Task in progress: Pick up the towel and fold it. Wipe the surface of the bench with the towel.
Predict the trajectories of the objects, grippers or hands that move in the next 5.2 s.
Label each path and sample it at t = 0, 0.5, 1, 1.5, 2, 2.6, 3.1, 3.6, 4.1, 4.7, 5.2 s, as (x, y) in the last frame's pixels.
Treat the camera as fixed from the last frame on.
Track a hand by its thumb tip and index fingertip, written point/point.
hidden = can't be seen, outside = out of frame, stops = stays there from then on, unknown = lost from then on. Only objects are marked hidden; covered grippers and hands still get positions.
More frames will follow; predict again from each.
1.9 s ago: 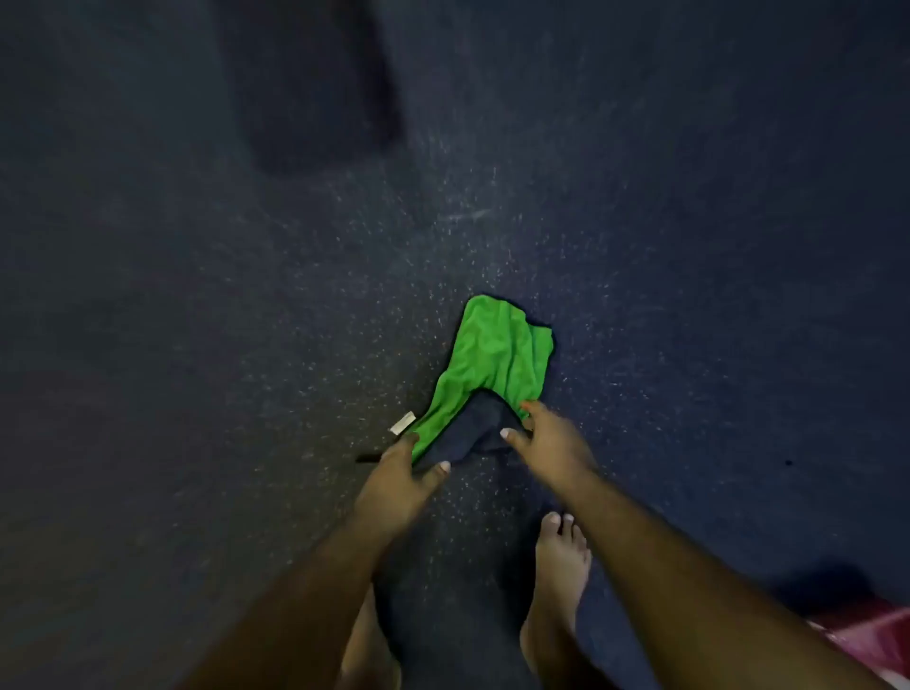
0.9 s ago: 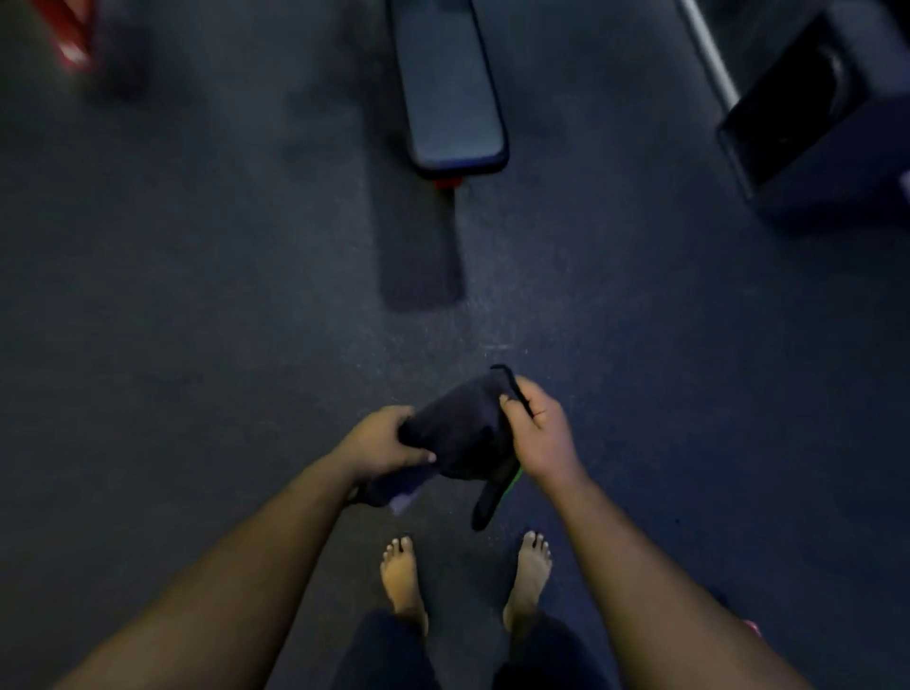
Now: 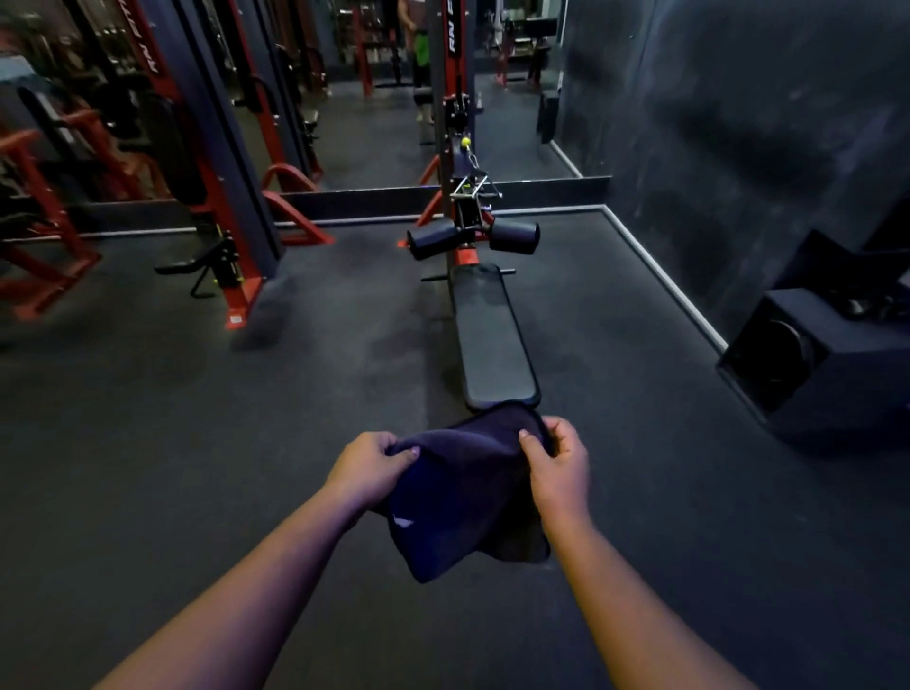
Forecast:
green and dark gray towel: (466, 484) (452, 410) (387, 357) (414, 301) (436, 251) (429, 223) (443, 241) (460, 248) (452, 298) (492, 364) (487, 373)
left hand: (416, 449)/(402, 470) (418, 372)/(414, 382) (387, 307)/(383, 323) (403, 270)/(407, 274) (404, 216)/(410, 217) (428, 190)/(436, 195) (443, 220)/(448, 230) (456, 230)/(461, 236) (455, 286)/(455, 297) (477, 346)/(492, 342) (480, 352)/(499, 344)
right hand: (523, 436)/(529, 429) (488, 362)/(490, 359) (395, 316)/(396, 308) (426, 279)/(438, 260) (432, 216)/(438, 213) (448, 159)/(446, 173) (458, 222)/(456, 220) (469, 246)/(468, 242) (457, 297)/(471, 303) (483, 352)/(510, 359) (475, 370)/(493, 365)

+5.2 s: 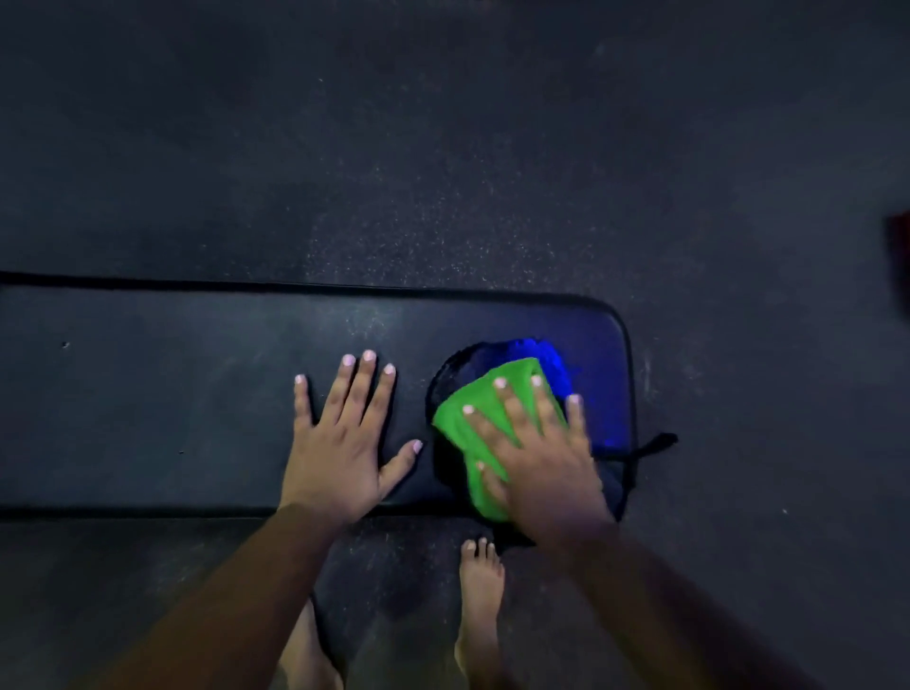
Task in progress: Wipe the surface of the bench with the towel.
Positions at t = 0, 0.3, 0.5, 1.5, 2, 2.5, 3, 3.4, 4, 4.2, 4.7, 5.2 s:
green and dark gray towel: (505, 434) (466, 386) (568, 352) (586, 456) (562, 402) (530, 365) (478, 344) (520, 351) (432, 377) (374, 395) (486, 448) (418, 372)
left hand: (413, 442)/(383, 371) (413, 441)/(380, 370) (415, 440)/(385, 367) (480, 425)/(461, 353) (479, 424)/(458, 349) (478, 431)/(410, 406) (482, 428)/(418, 439) (508, 431)/(463, 480) (513, 427)/(488, 499) (515, 427)/(518, 504) (554, 410)/(566, 482) (547, 357)/(554, 432)
right hand: (485, 469)/(475, 409) (418, 396)/(414, 341) (540, 329)/(558, 288) (563, 455)/(570, 401) (543, 403)/(533, 350) (506, 375)/(480, 327) (467, 364)/(417, 347) (541, 369)/(486, 369) (447, 380)/(418, 429) (408, 428)/(357, 463) (546, 447)/(526, 499) (441, 378)/(410, 426)

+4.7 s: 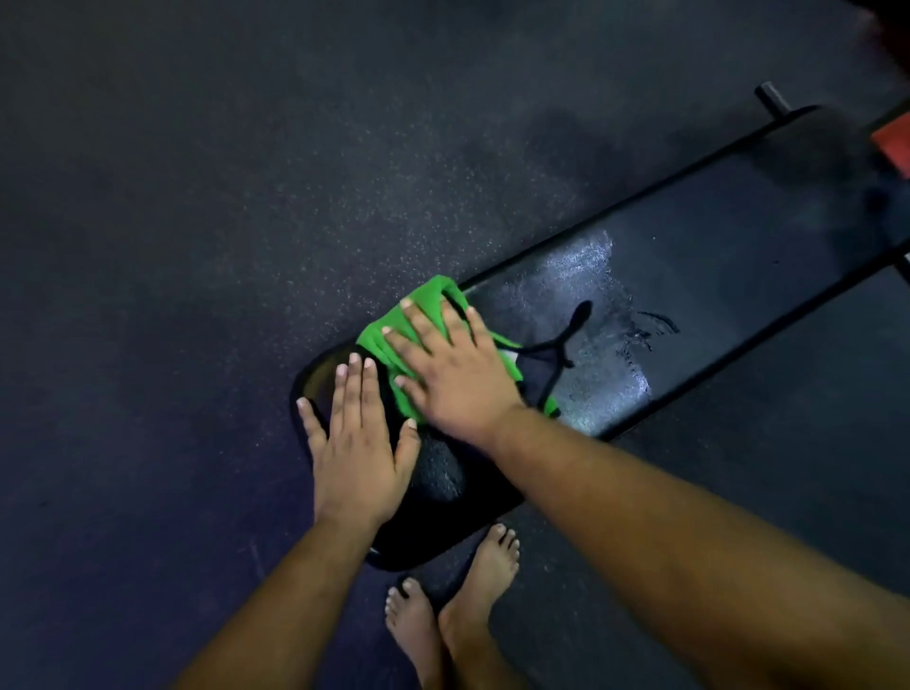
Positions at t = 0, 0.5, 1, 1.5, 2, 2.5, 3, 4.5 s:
green and dark gray towel: (448, 356) (540, 386) (671, 394) (739, 329) (788, 284) (827, 235) (834, 142) (625, 261)
left hand: (407, 421)/(362, 367) (441, 467)/(397, 401) (475, 465)/(439, 399) (615, 376)/(589, 317) (704, 314)/(674, 262) (747, 260)/(719, 213) (734, 236)/(697, 187) (564, 338)/(518, 290)
right hand: (398, 385)/(391, 335) (519, 392)/(518, 339) (638, 385)/(682, 357) (699, 322)/(726, 287) (746, 288)/(768, 249) (780, 232)/(801, 194) (812, 136)/(816, 111) (591, 285)/(583, 239)

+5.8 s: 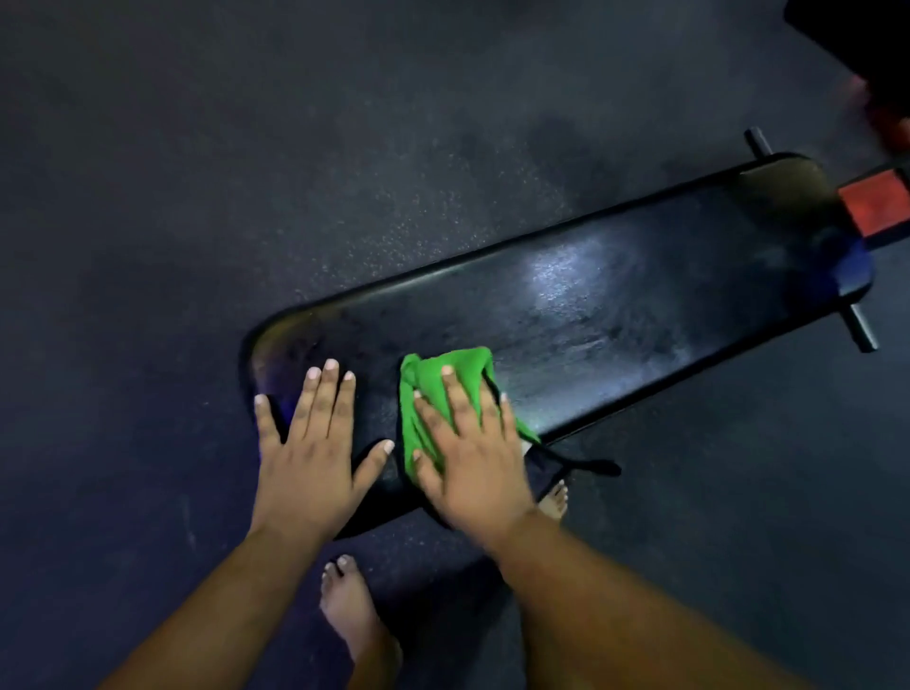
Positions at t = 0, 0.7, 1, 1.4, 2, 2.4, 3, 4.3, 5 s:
green and dark gray towel: (462, 420) (391, 315) (341, 402) (319, 441) (335, 451) (356, 429) (340, 343) (430, 411) (530, 258)
left hand: (385, 442)/(342, 380) (318, 477)/(266, 411) (320, 514)/(259, 436) (262, 512)/(209, 432) (281, 486)/(228, 412) (316, 508)/(251, 426) (312, 488)/(239, 417) (390, 464)/(331, 390) (397, 438)/(333, 367)
right hand: (415, 460)/(415, 397) (343, 328)/(356, 277) (312, 435)/(306, 375) (285, 502)/(273, 436) (308, 500)/(293, 433) (327, 474)/(322, 411) (283, 376)/(297, 320) (368, 445)/(357, 396) (494, 261)/(505, 228)

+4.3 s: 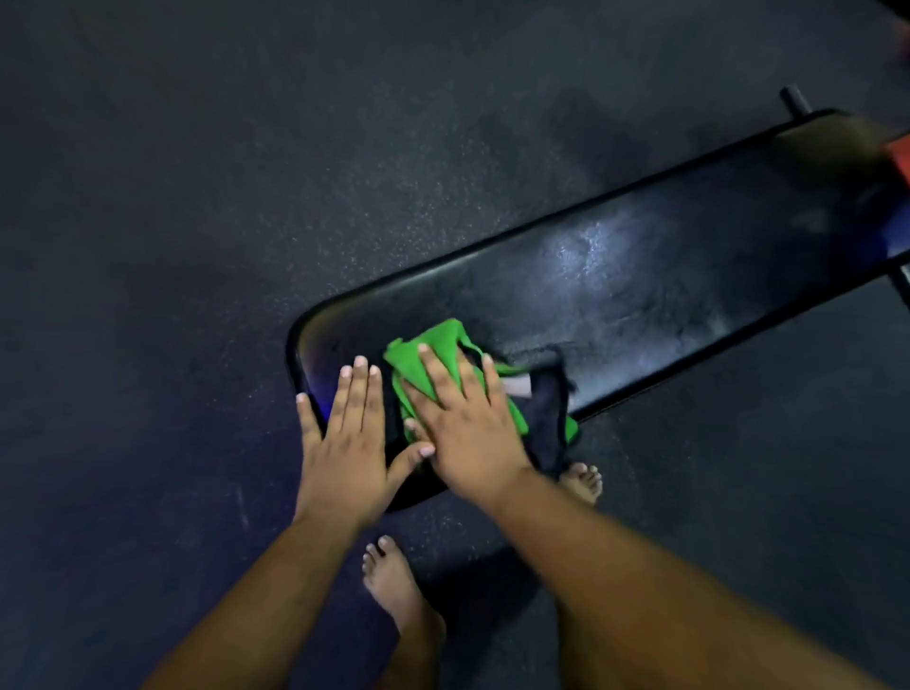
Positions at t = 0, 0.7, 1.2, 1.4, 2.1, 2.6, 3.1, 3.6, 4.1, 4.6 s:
green and dark gray towel: (466, 391) (558, 237) (617, 307) (601, 358) (853, 279) (886, 239) (885, 165) (767, 185) (814, 220) (714, 257)
left hand: (431, 442)/(372, 374) (437, 417)/(373, 353) (517, 408)/(462, 337) (564, 399)/(511, 327) (728, 337)/(682, 266) (801, 288)/(758, 226) (768, 255)/(719, 198) (702, 274)/(645, 217) (664, 321)/(606, 255) (611, 351)/(557, 287)
right hand: (409, 425)/(396, 380) (521, 242)/(531, 209) (570, 326)/(585, 284) (584, 390)/(570, 346) (824, 265)/(859, 247) (854, 225)/(882, 208) (844, 158)/(869, 137) (707, 195)/(705, 166) (764, 238)/(771, 201) (684, 277)/(682, 235)

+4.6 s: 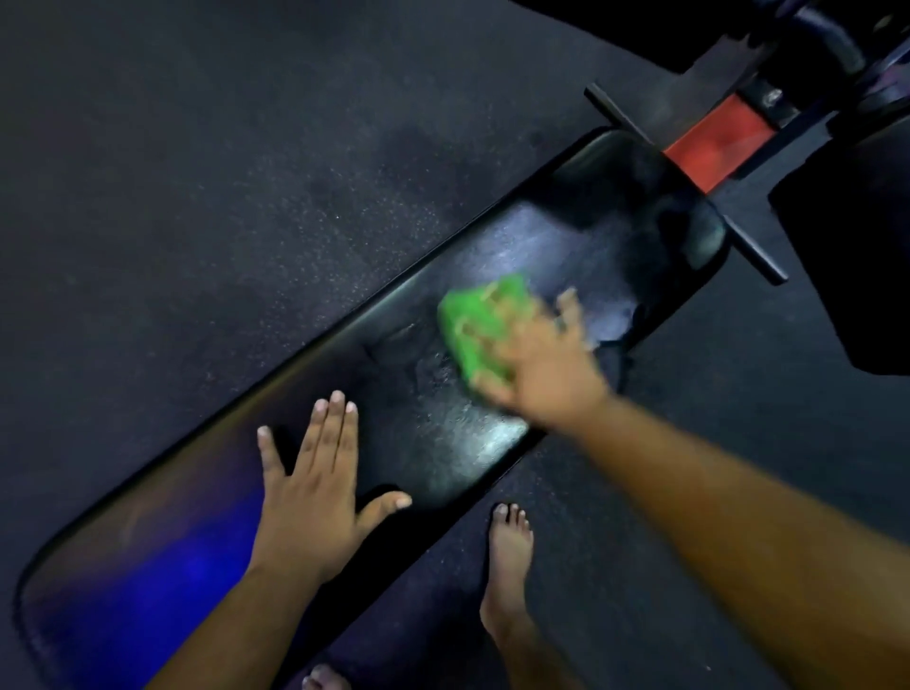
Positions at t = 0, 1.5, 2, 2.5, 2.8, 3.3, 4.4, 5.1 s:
green and dark gray towel: (505, 334) (370, 402) (216, 663) hidden hidden hidden hidden hidden
left hand: (405, 488)/(345, 415) (206, 673)/(151, 574) outside unknown
right hand: (478, 366)/(468, 316) (285, 424)/(323, 361) outside unknown

